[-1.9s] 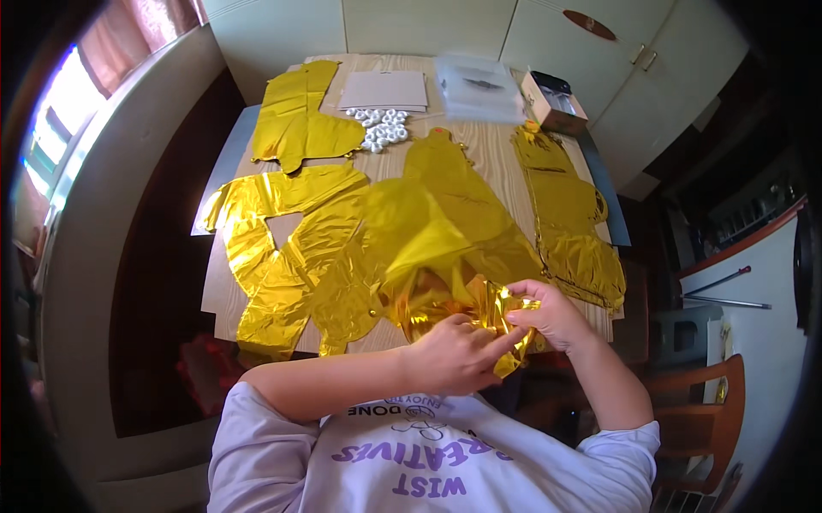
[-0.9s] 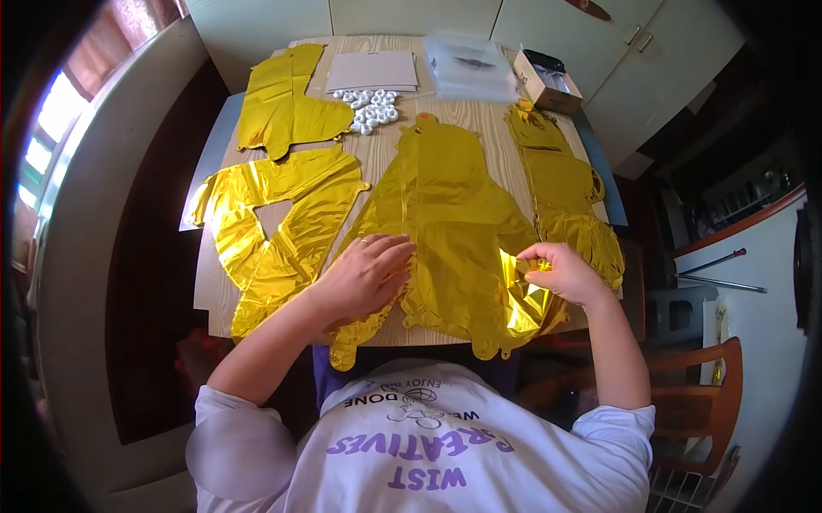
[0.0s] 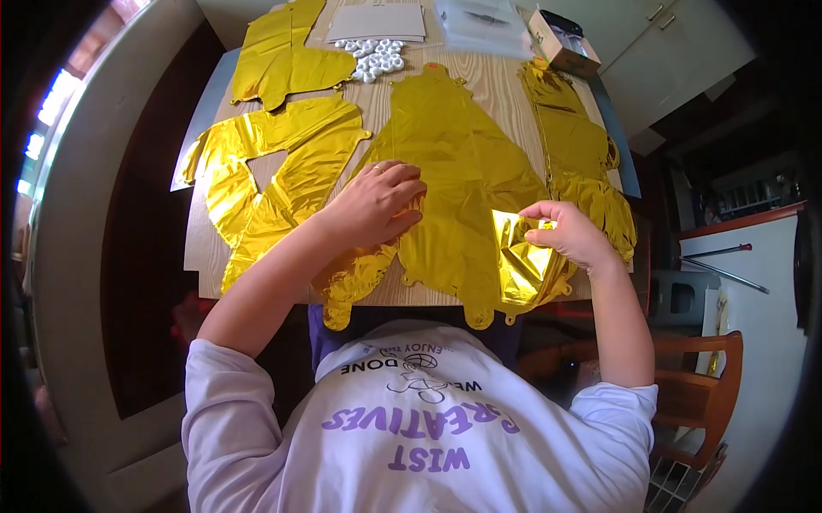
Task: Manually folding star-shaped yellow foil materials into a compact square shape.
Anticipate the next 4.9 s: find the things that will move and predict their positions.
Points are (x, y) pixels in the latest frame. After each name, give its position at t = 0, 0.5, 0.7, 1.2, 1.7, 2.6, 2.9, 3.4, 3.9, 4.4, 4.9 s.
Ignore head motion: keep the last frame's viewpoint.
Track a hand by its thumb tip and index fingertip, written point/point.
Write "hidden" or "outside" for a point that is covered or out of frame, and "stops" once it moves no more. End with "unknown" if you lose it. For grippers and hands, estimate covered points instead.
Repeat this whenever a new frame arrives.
gold foil letter balloon bundle: (439, 199) (445, 201) (452, 194) (458, 198) (462, 200) (463, 203) (466, 202) stops
left hand: (415, 213)/(423, 187) (417, 213)/(424, 188) (432, 228)/(443, 201) (431, 241)/(443, 213) (427, 240)/(442, 214) (422, 244)/(441, 218) (430, 240)/(448, 213) (432, 239)/(451, 212) (444, 241)/(465, 210) (445, 239)/(468, 210) (456, 248)/(476, 228)
right hand: (528, 239)/(519, 222) (526, 240)/(520, 223) (522, 243)/(519, 225) (525, 261)/(544, 235) (531, 259)/(542, 258) (529, 264)/(536, 275) (532, 261)/(539, 270) (533, 265)/(535, 263) stops

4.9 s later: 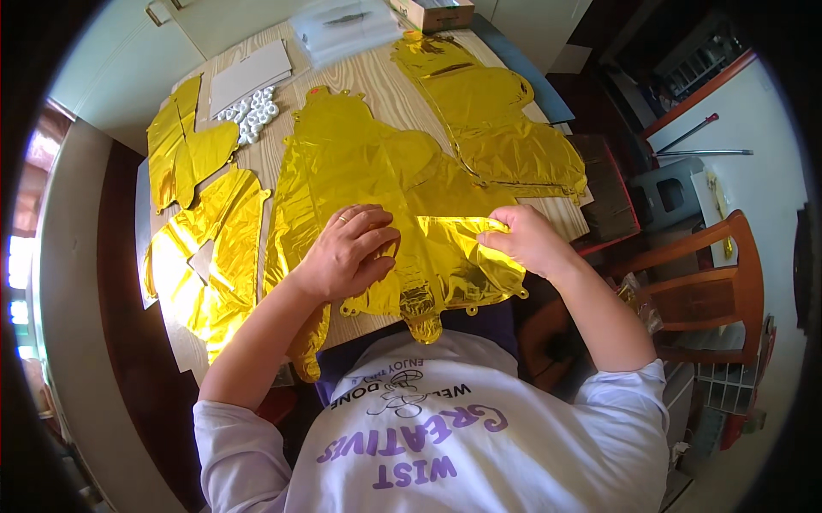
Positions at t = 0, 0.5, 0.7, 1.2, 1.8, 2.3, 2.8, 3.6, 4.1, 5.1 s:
gold foil letter balloon bundle: (383, 208) (378, 211) (375, 210) (378, 207) (381, 213) (363, 208) (358, 206) (372, 200) (363, 205) (368, 210)
left hand: (387, 262)/(396, 235) (384, 262)/(393, 233) (373, 268)/(393, 230) (377, 264)/(393, 229) (399, 253)/(415, 231) (406, 254)/(418, 235) (403, 253)/(416, 231) (364, 208)/(366, 188) (366, 208)/(368, 189) (362, 167)/(365, 150)
right hand: (481, 239)/(482, 236) (385, 284)/(396, 265) (426, 271)/(424, 252) (431, 281)/(418, 254) (436, 290)/(419, 257) (453, 308)/(436, 289) (452, 303)/(433, 290) (423, 142)/(436, 130) (383, 151)/(377, 135) (401, 180)/(391, 150)

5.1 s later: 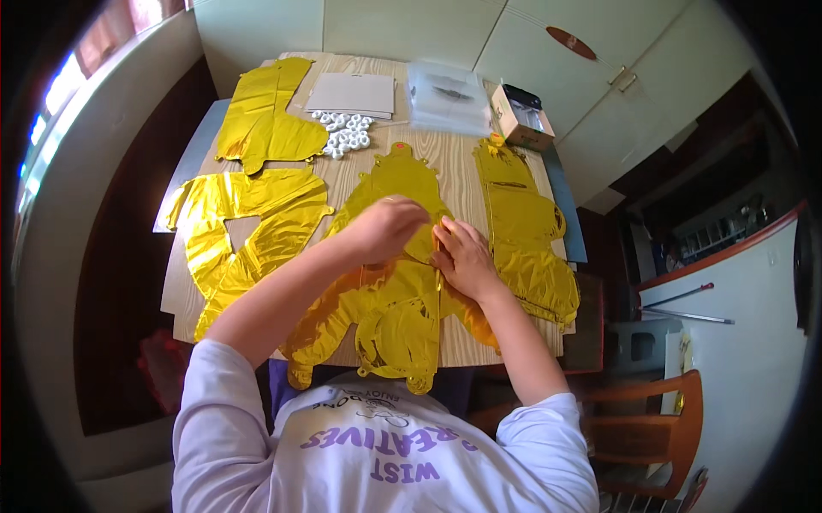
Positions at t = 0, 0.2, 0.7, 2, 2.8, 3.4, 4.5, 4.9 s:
left hand: (414, 231)/(421, 219) (424, 233)/(439, 221) (349, 256)/(357, 233) (342, 275)/(348, 245) (340, 272)/(346, 242) (410, 309)/(417, 256) (412, 316)/(421, 257) (414, 317)/(422, 257)
right hand: (433, 255)/(437, 227) (431, 255)/(435, 228) (439, 266)/(444, 238) (436, 252)/(439, 227) (436, 252)/(438, 228) (435, 254)/(439, 228) (494, 324)/(518, 321) (483, 337)/(494, 338)

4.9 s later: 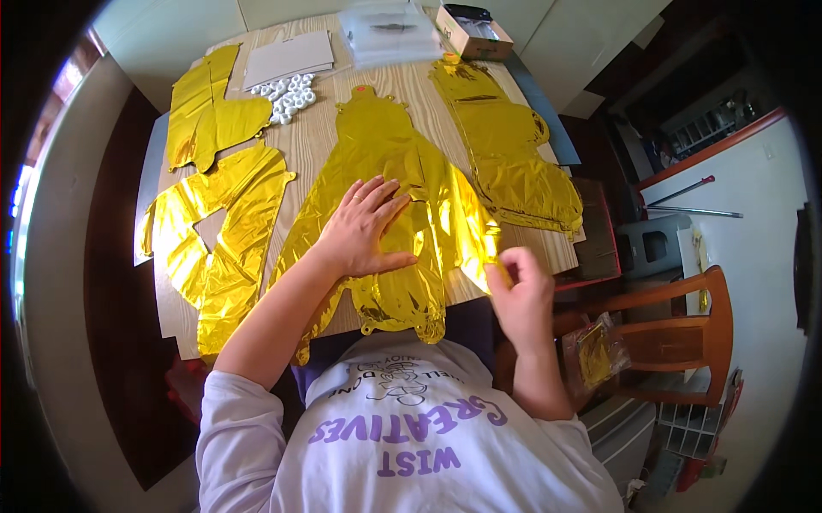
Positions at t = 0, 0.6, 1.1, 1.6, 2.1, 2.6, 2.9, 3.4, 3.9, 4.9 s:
gold foil letter balloon bundle: (389, 212) (378, 212) (381, 213) (382, 213) (380, 213) (381, 215) (381, 213) (374, 218) (371, 225) (386, 211)
left hand: (411, 260)/(404, 195) (365, 220)/(382, 188) (372, 230)/(388, 193) (375, 182)/(383, 163) (413, 164)/(419, 145) (416, 167)/(420, 146) (415, 165)/(421, 141) (304, 297)/(310, 310) (309, 333)/(318, 341) (363, 245)/(363, 211)
right hand: (489, 265)/(502, 263) (421, 232)/(423, 194) unknown

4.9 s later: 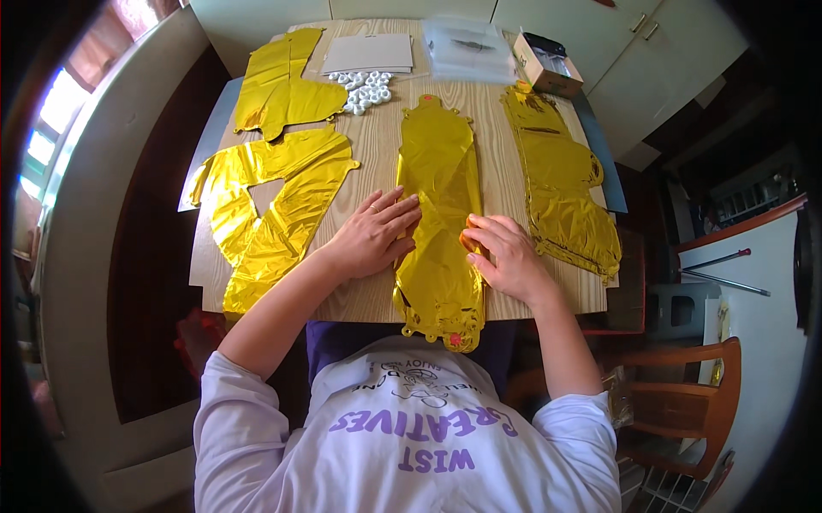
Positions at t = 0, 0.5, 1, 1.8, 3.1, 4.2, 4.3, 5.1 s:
gold foil letter balloon bundle: (439, 218) (442, 218) (445, 220) (445, 216) (445, 216) (448, 225) (449, 224) (456, 213)
left hand: (410, 244)/(417, 213) (407, 243)/(418, 202) (407, 237)/(411, 202) (406, 216)/(412, 183) (404, 163)/(402, 138) (436, 239)/(442, 201) (442, 248)/(443, 198) (447, 245)/(447, 203)
right hand: (473, 256)/(471, 232) (406, 298)/(403, 277) (405, 298)/(403, 273) (398, 305)/(401, 268) (397, 319)/(397, 282) (467, 252)/(479, 210) (460, 264)/(475, 220) (481, 213)/(485, 207)

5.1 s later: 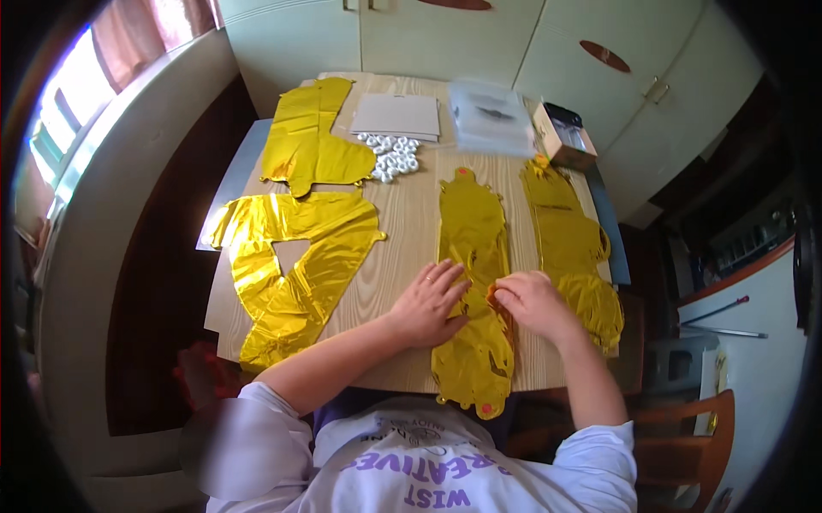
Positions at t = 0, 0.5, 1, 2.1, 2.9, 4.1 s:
gold foil letter balloon bundle: (474, 289) (471, 285) (464, 276) (469, 310) stops
FALL printed cardboard card: (397, 114) (403, 116) (404, 118) (486, 287) (473, 302) (476, 319)
left hand: (463, 319)/(467, 280) (475, 325)/(475, 282) (475, 326)/(472, 283) (419, 276)/(427, 238) (421, 329)/(451, 308) (417, 377)/(441, 348)
right hand: (498, 293)/(502, 286) (441, 125)/(462, 133) (437, 131)/(449, 133) (470, 331)/(475, 323) (481, 408)/(475, 395) (511, 381)/(512, 355)

